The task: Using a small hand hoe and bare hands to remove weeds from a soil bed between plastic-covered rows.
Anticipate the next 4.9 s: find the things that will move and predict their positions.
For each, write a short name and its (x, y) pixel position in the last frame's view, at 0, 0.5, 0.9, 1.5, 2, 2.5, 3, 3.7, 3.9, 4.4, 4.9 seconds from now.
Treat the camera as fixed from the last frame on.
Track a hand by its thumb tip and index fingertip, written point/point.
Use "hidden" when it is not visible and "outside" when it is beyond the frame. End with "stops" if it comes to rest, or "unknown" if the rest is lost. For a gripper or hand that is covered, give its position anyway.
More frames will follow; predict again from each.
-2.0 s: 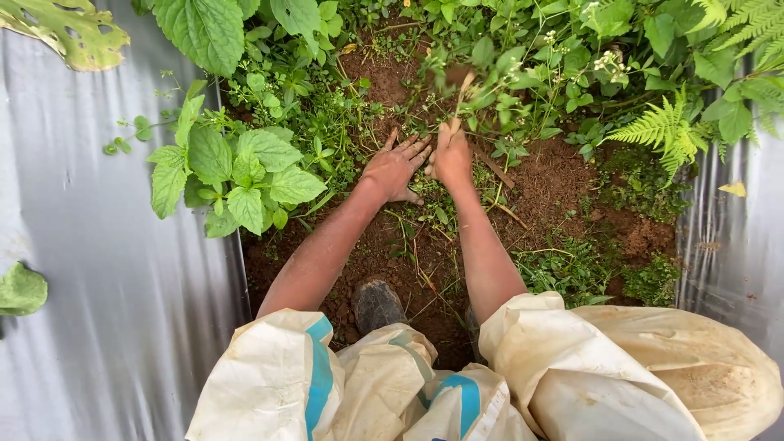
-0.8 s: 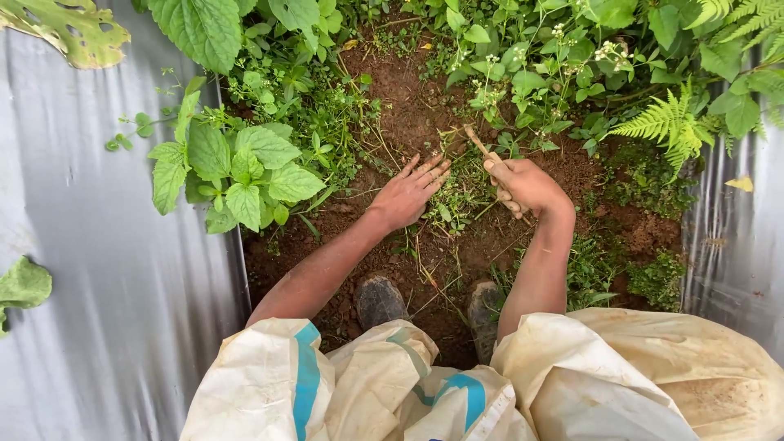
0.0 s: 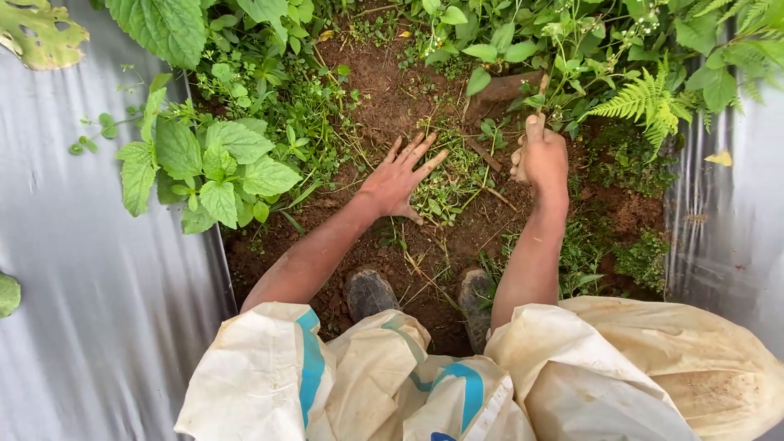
small hand hoe with wooden handle: (541, 98) (517, 105) (517, 83) (519, 93) (491, 141) (491, 141) (491, 141) (491, 141) (486, 160) (481, 128) (444, 104)
short brown stick: (483, 153) (483, 153) (483, 153) (465, 140) (450, 130) (403, 132) (306, 246) hidden hidden hidden hidden
left hand: (423, 226)/(448, 156) (438, 228)/(442, 163) (411, 139)/(416, 115) (447, 155)/(455, 137) (430, 139)/(426, 127) (375, 94)/(371, 97) (335, 70)/(333, 70) (338, 125)/(305, 81) (347, 122)/(325, 87) (343, 89)/(289, 54) (315, 83)/(294, 97)
right hand: (533, 120)/(516, 144) (507, 132)/(503, 155) (508, 114)/(497, 140) (506, 121)/(498, 146) (487, 120)/(509, 99) (422, 149)/(426, 156) (307, 246)/(315, 256) (468, 145)/(484, 172) (470, 171)/(498, 169) (466, 140)/(487, 142) (447, 117)/(431, 135)

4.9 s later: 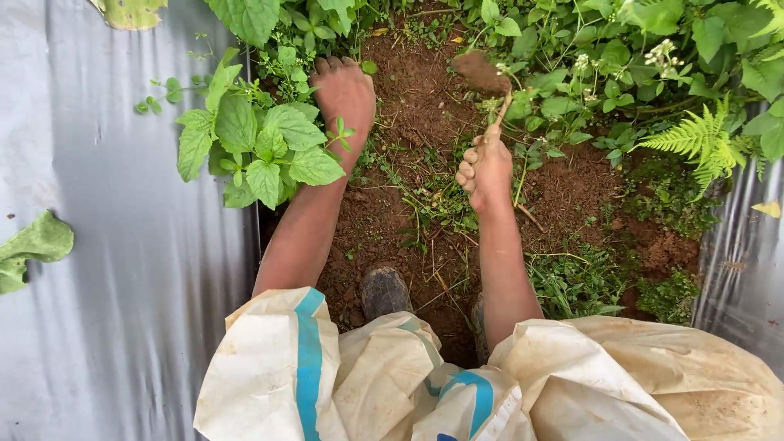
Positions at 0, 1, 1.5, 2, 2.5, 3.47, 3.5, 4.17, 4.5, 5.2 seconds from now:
small hand hoe with wooden handle: (502, 110) (404, 72) (457, 60) (434, 65) (403, 49) (424, 39) (412, 33) (385, 53) (398, 64) (354, 27)
left hand: (366, 74)/(343, 84) (376, 115)/(369, 107) (376, 65)/(366, 27) (317, 59)/(310, 80) (348, 105)/(352, 122) (354, 128)/(354, 132) (353, 127)/(352, 131) (325, 128)/(324, 89) (317, 127)/(306, 99) (352, 169)/(347, 137)
right hand: (496, 124)/(477, 140) (403, 95)/(399, 110) (442, 86)/(436, 101) (425, 100)/(422, 106) (398, 79)/(392, 93) (421, 63)/(407, 84) (410, 65)/(400, 87) (389, 87)/(387, 107) (399, 91)/(394, 110) (364, 54)/(358, 84)

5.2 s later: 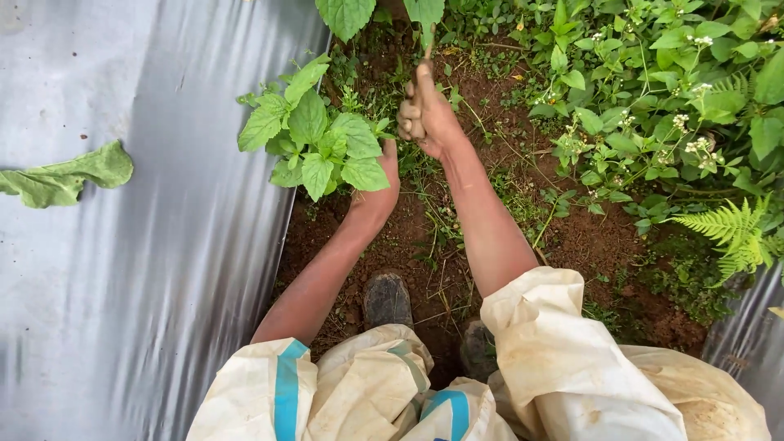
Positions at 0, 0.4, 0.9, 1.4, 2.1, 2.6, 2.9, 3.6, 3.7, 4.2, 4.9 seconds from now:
small hand hoe with wooden handle: (428, 47) (430, 46) (450, 96) (440, 88) (447, 104) (509, 57) (383, 132) (447, 98) (430, 103) (398, 126) (378, 134)
broad-leaved weed plant: (317, 135) (317, 135) (317, 135) (317, 135) (342, 82) (405, 124) (388, 157) (397, 156) (393, 174) (387, 198) (389, 201)
left hand: (384, 175)/(388, 144) (400, 171)/(393, 142) (423, 186)/(411, 163) (421, 189)/(411, 167) (389, 146)/(347, 99) (410, 172)/(420, 159) (413, 204)/(412, 183) (346, 135)/(348, 161) (351, 151)/(345, 171) (358, 179)/(364, 178) (363, 184)/(371, 181)
right hand: (427, 72)/(412, 98) (426, 69)/(415, 97) (453, 128)/(451, 143) (440, 113)/(440, 138) (444, 129)/(435, 154) (490, 105)/(467, 127) (408, 159)/(425, 162) (441, 143)/(444, 151) (432, 150)/(441, 156) (402, 166)/(407, 166) (398, 175)/(401, 175)

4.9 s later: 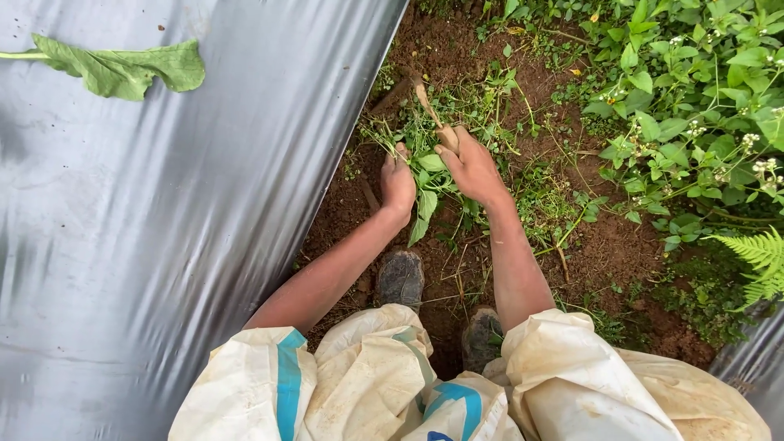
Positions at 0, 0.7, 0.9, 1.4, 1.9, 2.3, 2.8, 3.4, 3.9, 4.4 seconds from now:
small hand hoe with wooden handle: (429, 107) (436, 110) (418, 115) (428, 109) (455, 97) (404, 119) (424, 118) (539, 90) (522, 98) (519, 103)
broad-leaved weed plant: (424, 178) (427, 190) (428, 192) (431, 198) (434, 198) (438, 206) (442, 214) (490, 233) (484, 243) (484, 243)
left hand: (399, 157)/(405, 155) (408, 161)/(417, 166) (406, 164)/(415, 167) (411, 169)/(418, 168) (420, 165)/(417, 165) (421, 168)/(422, 169) (426, 168)/(414, 174) (492, 200)/(472, 194) (372, 134)/(391, 154) (368, 127)/(386, 140)
right hand: (440, 153)/(442, 153) (437, 156)/(440, 155) (432, 160)/(436, 154) (426, 149)/(431, 151) (430, 151)/(433, 152) (425, 162)/(431, 162) (442, 164)/(444, 163) (517, 131)/(517, 148) (505, 137)/(508, 155) (505, 143)/(505, 158)

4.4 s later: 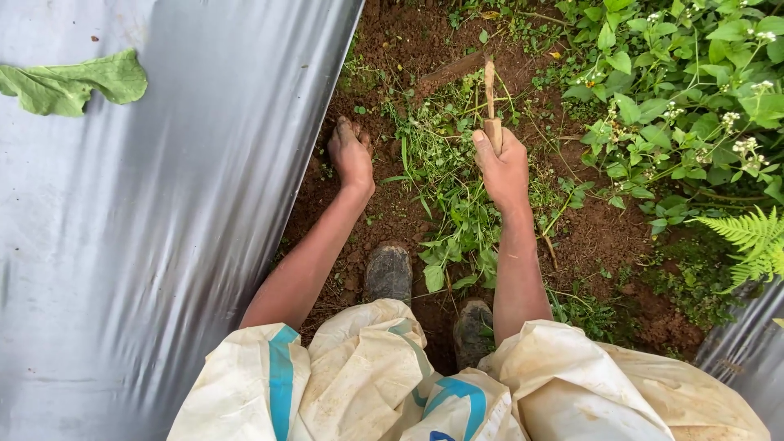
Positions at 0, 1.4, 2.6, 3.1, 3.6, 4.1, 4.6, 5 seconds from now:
small hand hoe with wooden handle: (490, 88) (541, 84) (463, 58) (457, 61) (519, 56) (539, 83) (537, 48) (485, 120)
pile of small uprooted weeds: (441, 145) (441, 145) (441, 145) (441, 145) (441, 145) (441, 145) (441, 145) (482, 144)
left hand: (337, 122)/(357, 135) (420, 120)/(390, 128) (431, 120)/(437, 150) (444, 135)/(442, 165) (434, 110)/(414, 125) (400, 74)/(400, 74) (451, 149)/(446, 126) (449, 98)/(402, 136)
right hand: (478, 131)/(480, 147) (527, 121)/(515, 144) (459, 99)/(470, 112) (473, 76)/(476, 105) (514, 81)/(497, 108) (530, 105)/(510, 132) (519, 75)/(504, 99) (476, 149)/(476, 166)

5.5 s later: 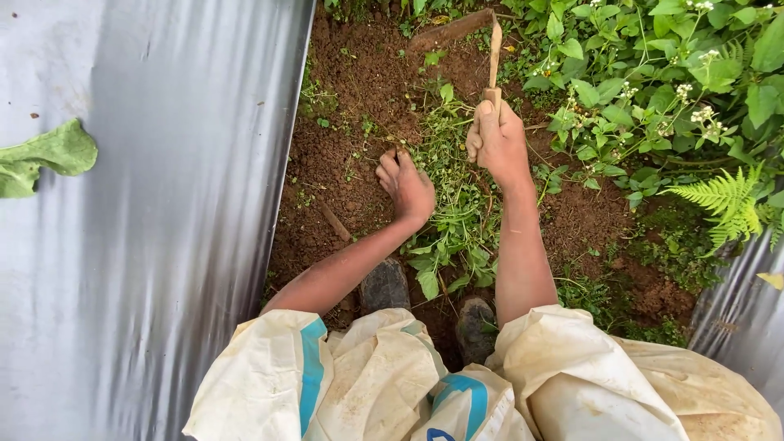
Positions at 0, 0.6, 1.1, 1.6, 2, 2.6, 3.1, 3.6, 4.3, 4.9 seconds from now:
small hand hoe with wooden handle: (495, 56) (423, 101) (476, 59) (472, 113) (474, 153) (448, 82) (445, 113) (488, 159) (531, 112) (511, 233)
pile of small uprooted weeds: (456, 172) (456, 172) (456, 172) (468, 199) (488, 217) (492, 212) (492, 212) (499, 212) (499, 192) (516, 211)
left hand: (419, 177)/(409, 156) (417, 188)/(421, 166) (428, 200)/(438, 174) (437, 188)/(404, 161) (469, 179)/(425, 166) (492, 213)/(459, 197) (492, 227)/(464, 204) (485, 183)/(447, 149) (469, 183)/(443, 161) (502, 152)/(495, 161)
right hand: (484, 100)/(472, 123) (439, 124)/(443, 139) (470, 92)/(466, 116) (476, 143)/(479, 160) (487, 184)/(492, 190) (463, 115)/(460, 139) (464, 143)/(476, 155) (514, 193)/(526, 196) (537, 145)/(539, 163) (540, 256)/(559, 250)

